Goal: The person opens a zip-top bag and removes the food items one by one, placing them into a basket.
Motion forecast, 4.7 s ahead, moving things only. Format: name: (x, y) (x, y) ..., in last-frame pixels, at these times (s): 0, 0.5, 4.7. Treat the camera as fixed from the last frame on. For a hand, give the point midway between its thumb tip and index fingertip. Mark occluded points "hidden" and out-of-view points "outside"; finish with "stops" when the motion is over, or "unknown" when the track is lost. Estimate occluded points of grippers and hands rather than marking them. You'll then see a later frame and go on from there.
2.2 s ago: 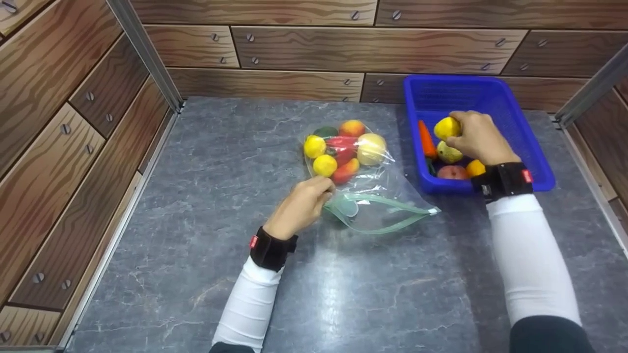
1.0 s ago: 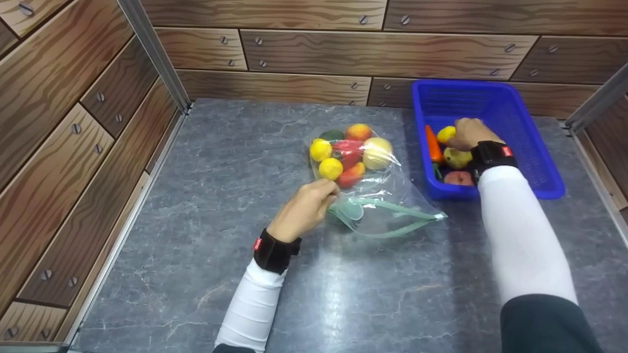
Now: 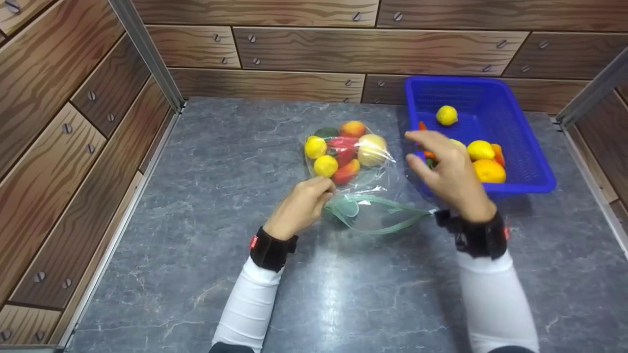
red and yellow mango: (346, 172) (346, 172) (356, 189)
right hand: (416, 152) (394, 199) (365, 200)

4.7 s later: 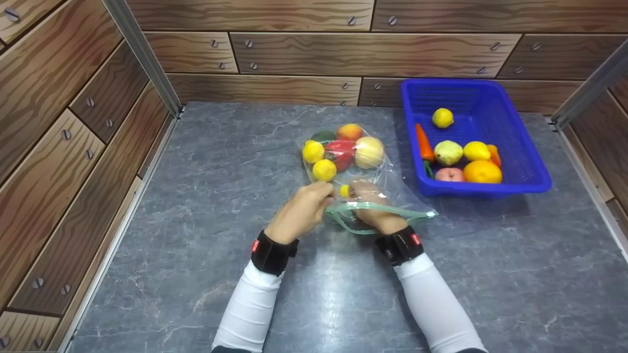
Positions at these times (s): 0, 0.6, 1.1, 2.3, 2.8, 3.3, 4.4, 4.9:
red and yellow mango: (353, 191) (355, 205) (361, 214) (376, 217) (388, 214) (398, 202) (440, 146) (453, 129)
right hand: (362, 202) (362, 209) (366, 218) (383, 221) (395, 217) (407, 207) (449, 153) (457, 133)

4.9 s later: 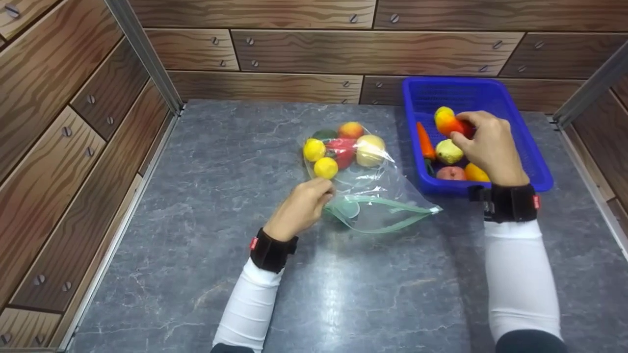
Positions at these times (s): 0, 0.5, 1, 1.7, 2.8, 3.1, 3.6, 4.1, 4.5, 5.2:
right hand: (459, 132) (455, 132) (447, 137) (443, 137) (406, 193) (388, 221) (373, 227) (371, 217) (373, 199) (375, 165)

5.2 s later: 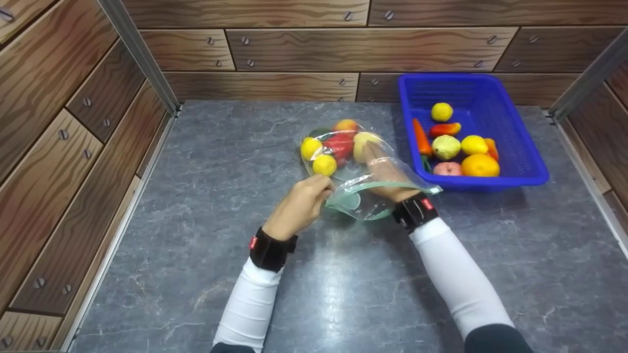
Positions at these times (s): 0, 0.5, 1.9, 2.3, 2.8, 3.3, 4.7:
large pale yellow peach: (367, 147) (366, 146) (363, 153) (363, 171) (372, 189) (379, 198) (405, 206)
right hand: (372, 162) (362, 154) (365, 156) (367, 179) (376, 199) (385, 204) (415, 210)

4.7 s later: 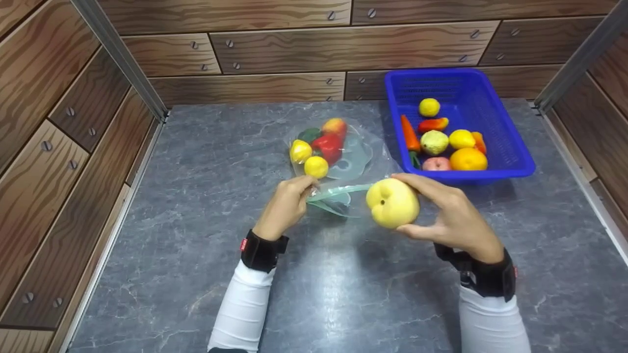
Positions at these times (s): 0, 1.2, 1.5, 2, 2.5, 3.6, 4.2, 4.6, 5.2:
large pale yellow peach: (392, 203) (451, 93) (454, 95) (456, 114) (451, 114) (443, 107) stops
right hand: (403, 207) (455, 101) (459, 100) (463, 119) (459, 122) (430, 108) (384, 186) (371, 209) (365, 219)

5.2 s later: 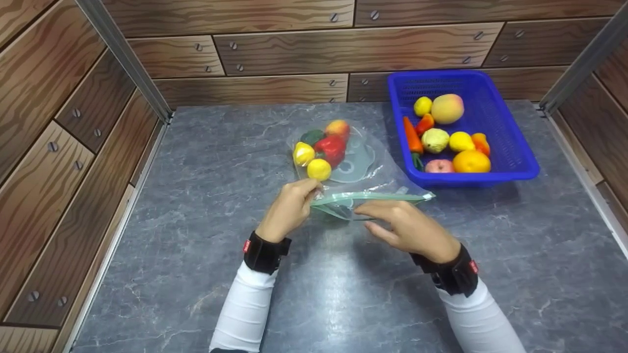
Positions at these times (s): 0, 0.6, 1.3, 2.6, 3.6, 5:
yellow lemon: (318, 170) (318, 170) (318, 170) (325, 174) (338, 175) (349, 184)
right hand: (367, 221) (363, 206) (340, 188) (328, 187) (353, 184) (357, 190)

